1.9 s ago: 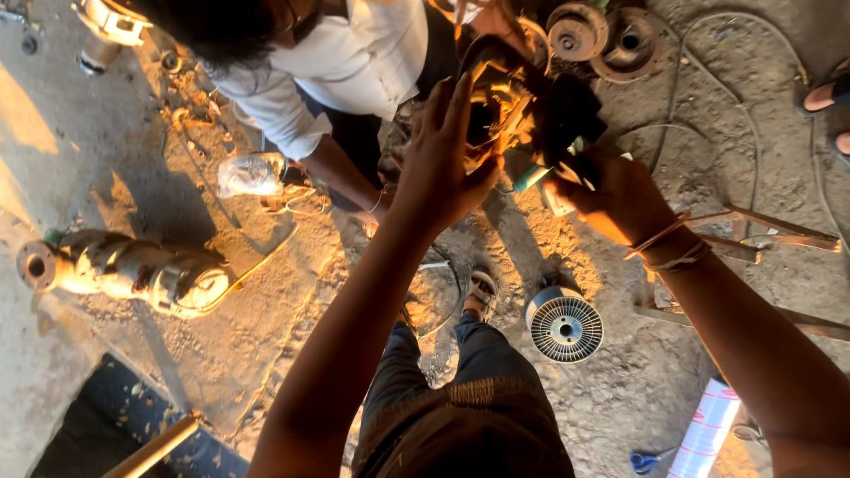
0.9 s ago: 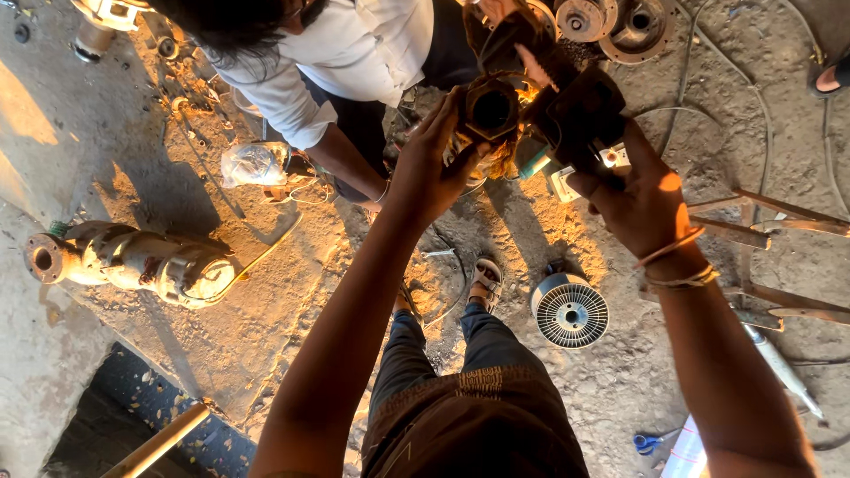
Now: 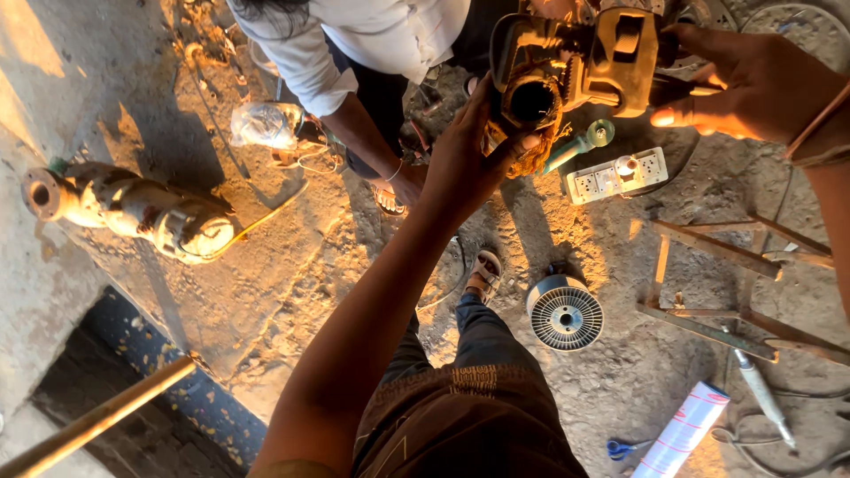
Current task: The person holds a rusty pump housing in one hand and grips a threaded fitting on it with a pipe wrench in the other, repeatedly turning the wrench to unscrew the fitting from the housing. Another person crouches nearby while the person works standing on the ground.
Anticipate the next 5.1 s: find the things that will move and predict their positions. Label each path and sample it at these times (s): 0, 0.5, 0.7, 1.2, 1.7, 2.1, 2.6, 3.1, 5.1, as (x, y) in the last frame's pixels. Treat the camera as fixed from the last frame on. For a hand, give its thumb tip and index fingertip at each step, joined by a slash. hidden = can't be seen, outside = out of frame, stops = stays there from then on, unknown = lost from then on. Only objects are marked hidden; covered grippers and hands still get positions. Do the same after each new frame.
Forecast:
large pipe wrench: (644, 77) (650, 62) (669, 58) (600, 64) (584, 40) (600, 56) (608, 47) (594, 56) (644, 107)
rusty threaded hex fitting: (531, 101) (540, 104) (549, 102) (525, 149) (522, 134) (527, 142) (537, 136) (538, 136) (545, 139)
left hand: (536, 144)/(490, 69) (541, 148)/(497, 79) (543, 144)/(493, 65) (545, 181)/(442, 93) (563, 153)/(438, 94) (558, 171)/(450, 96) (567, 152)/(449, 94) (548, 135)/(476, 73) (548, 142)/(559, 47)
right hand: (666, 124)/(664, 38) (676, 109)/(681, 24) (681, 105)/(679, 32) (664, 72)/(587, 22) (645, 36)/(561, 1) (655, 64)/(577, 15) (656, 62)/(584, 8) (649, 72)/(577, 9) (657, 165)/(662, 84)

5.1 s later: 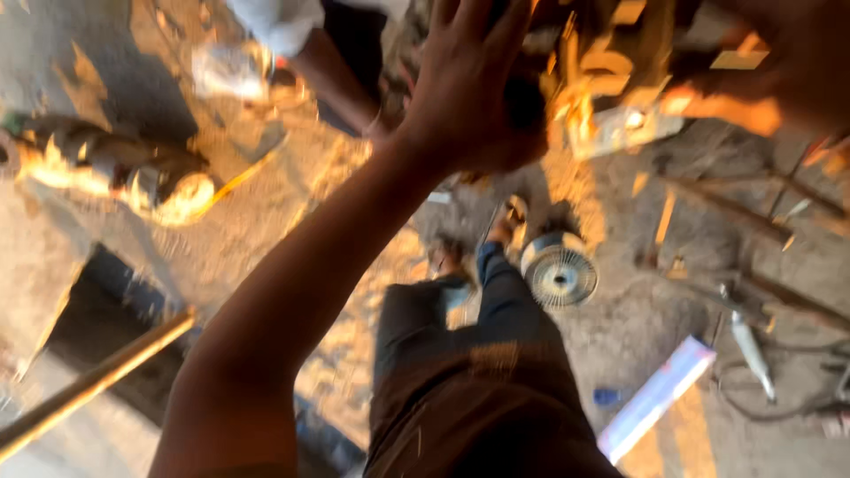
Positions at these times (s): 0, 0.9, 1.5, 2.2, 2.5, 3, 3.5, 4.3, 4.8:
large pipe wrench: (651, 56) (619, 162) (655, 166) outside outside (652, 77) (661, 15) (696, 95) (733, 101)
rusty threaded hex fitting: (523, 104) (548, 86) (568, 73) (521, 61) (518, 63) (521, 107) (533, 43) (568, 101) (597, 121)
right hand: (660, 130)/(677, 24) (584, 198)/(638, 140) (613, 210)/(674, 154) (696, 44)/outside (680, 38)/outside (661, 127)/(659, 28) (669, 90)/outside (689, 168)/(723, 48) (734, 184)/(772, 45)

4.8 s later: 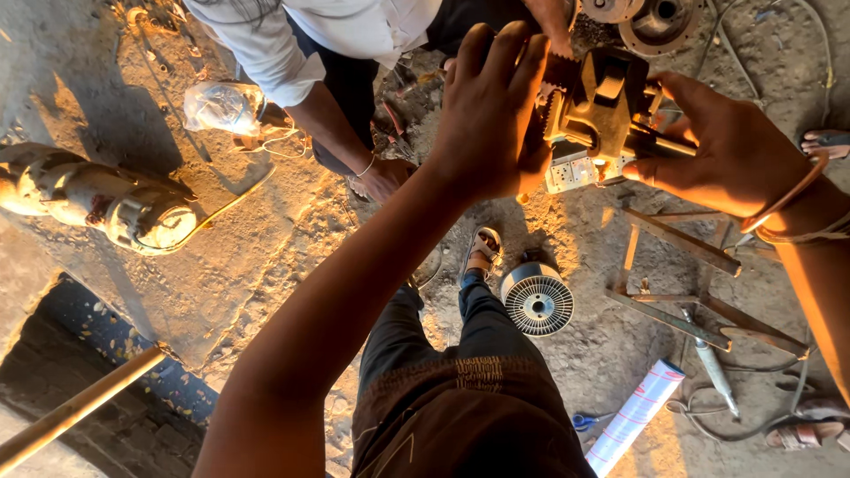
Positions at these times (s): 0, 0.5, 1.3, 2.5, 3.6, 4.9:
large pipe wrench: (624, 119) (621, 113) (614, 150) (578, 238) (616, 90) (595, 105)
rusty threaded hex fitting: (526, 133) (527, 120) (518, 129) (543, 157) (494, 114) (489, 135)
left hand: (536, 144)/(537, 36) (533, 130)/(538, 26) (527, 137)/(555, 48) (539, 163)/(628, 124) (503, 150)/(448, 16) (496, 155)/(502, 40)
right hand: (630, 182)/(647, 79) (613, 160)/(653, 86) (600, 182)/(647, 122) (538, 247)/(592, 249) (612, 135)/(643, 55) (610, 139)/(614, 80)

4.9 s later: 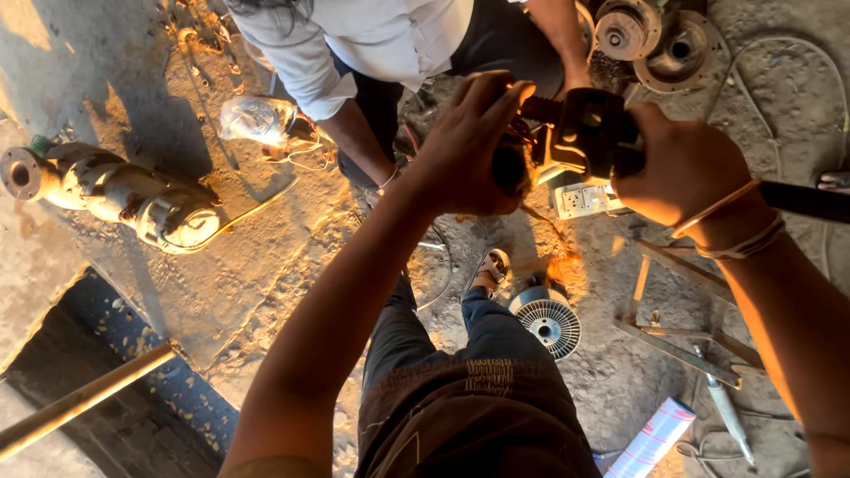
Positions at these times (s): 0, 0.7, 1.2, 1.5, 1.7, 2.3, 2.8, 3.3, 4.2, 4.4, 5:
large pipe wrench: (611, 143) (606, 139) (609, 172) (613, 184) (617, 182) (614, 191) (608, 187) (601, 197) (596, 237) (594, 246) (560, 255)
rusty threaded hex fitting: (509, 166) (512, 160) (513, 175) (514, 185) (520, 182) (527, 182) (525, 172) (525, 179) (546, 191) (550, 196) (559, 190)
left hand: (514, 185)/(525, 82) (535, 160)/(530, 63) (523, 182)/(540, 88) (526, 188)/(549, 103) (529, 186)/(555, 105) (539, 191)/(568, 105) (532, 192)/(569, 103) (531, 195)/(570, 112) (551, 202)/(612, 146) (556, 210)/(629, 164) (551, 211)/(630, 198)
right hand: (625, 176)/(630, 122) (603, 167)/(623, 116) (599, 208)/(630, 155) (590, 233)/(627, 170) (586, 232)/(628, 157) (588, 227)/(625, 176) (591, 221)/(625, 174) (581, 226)/(619, 190) (571, 240)/(611, 228) (570, 244)/(597, 235) (517, 253)/(557, 254)

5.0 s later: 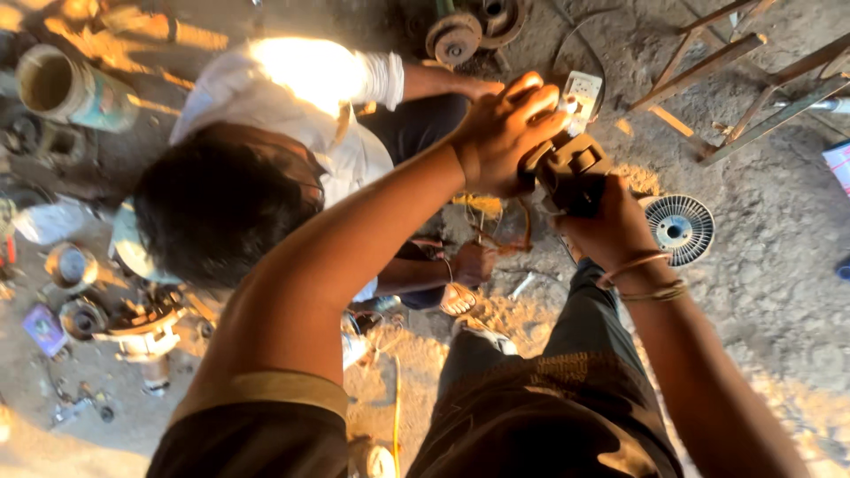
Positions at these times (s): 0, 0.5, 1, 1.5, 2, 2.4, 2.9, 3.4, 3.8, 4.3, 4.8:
large pipe wrench: (582, 189) (581, 207) (582, 230) (550, 231) (495, 248) (552, 236) (640, 199) (605, 73) (565, 91) (575, 110) (564, 107)
rusty threaded hex fitting: (526, 162) (521, 176) (536, 184) (522, 186) (520, 170) (519, 158) (517, 143) (505, 151) (511, 165) (512, 176) (502, 168)
left hand: (539, 177)/(566, 113) (537, 186)/(559, 128) (548, 194)/(584, 138) (522, 195)/(585, 156) (496, 214)/(565, 182) (535, 193)/(611, 126) (512, 181)/(522, 75) (541, 158)/(485, 127) (550, 167)/(450, 163) (553, 183)/(451, 161) (549, 174)/(437, 147)
right hand: (559, 222)/(579, 191) (586, 253)/(565, 214) (586, 273)/(567, 269) (528, 273)/(515, 260) (466, 278)/(464, 268) (540, 241)/(520, 266) (622, 212)/(614, 235) (609, 97)/(625, 123) (579, 103)/(618, 106) (594, 137)/(634, 128) (577, 139)/(614, 132)

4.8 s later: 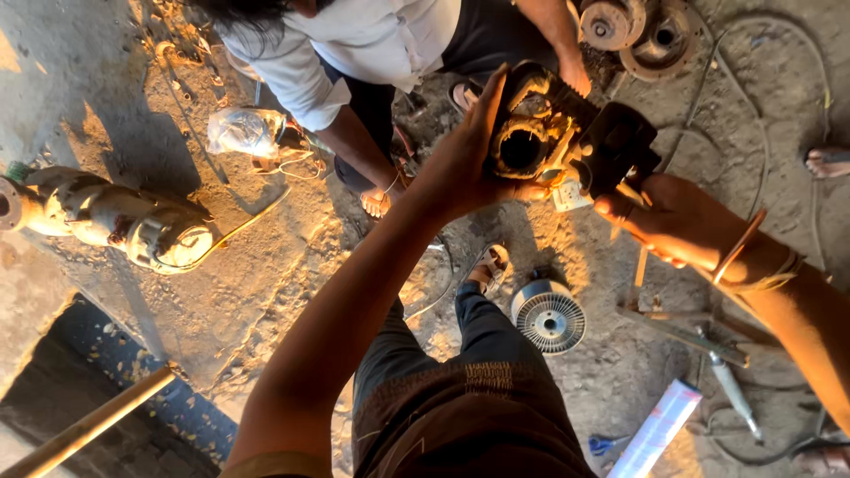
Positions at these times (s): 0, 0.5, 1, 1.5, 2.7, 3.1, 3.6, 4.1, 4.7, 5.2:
large pipe wrench: (618, 166) (620, 149) (624, 160) (665, 156) (679, 212) (651, 215) (623, 218) (601, 242) (552, 238) (497, 233)
rusty threaded hex fitting: (519, 150) (528, 136) (537, 145) (585, 144) hidden hidden hidden (575, 174) (569, 159) (554, 179)
left hand: (541, 199)/(498, 65) (545, 187)/(503, 60) (551, 174)/(569, 64) (597, 168)/(625, 55) (601, 191)/(639, 137) unknown
right hand: (593, 200)/(619, 229) (600, 183)/(627, 202) (608, 192)/(638, 222) (650, 191)/(677, 226) (653, 236)/(655, 237) (656, 257)/(662, 256) (644, 260)/(654, 259) (560, 300)/(559, 268) (479, 353)/(464, 356) (374, 274)/(366, 262)

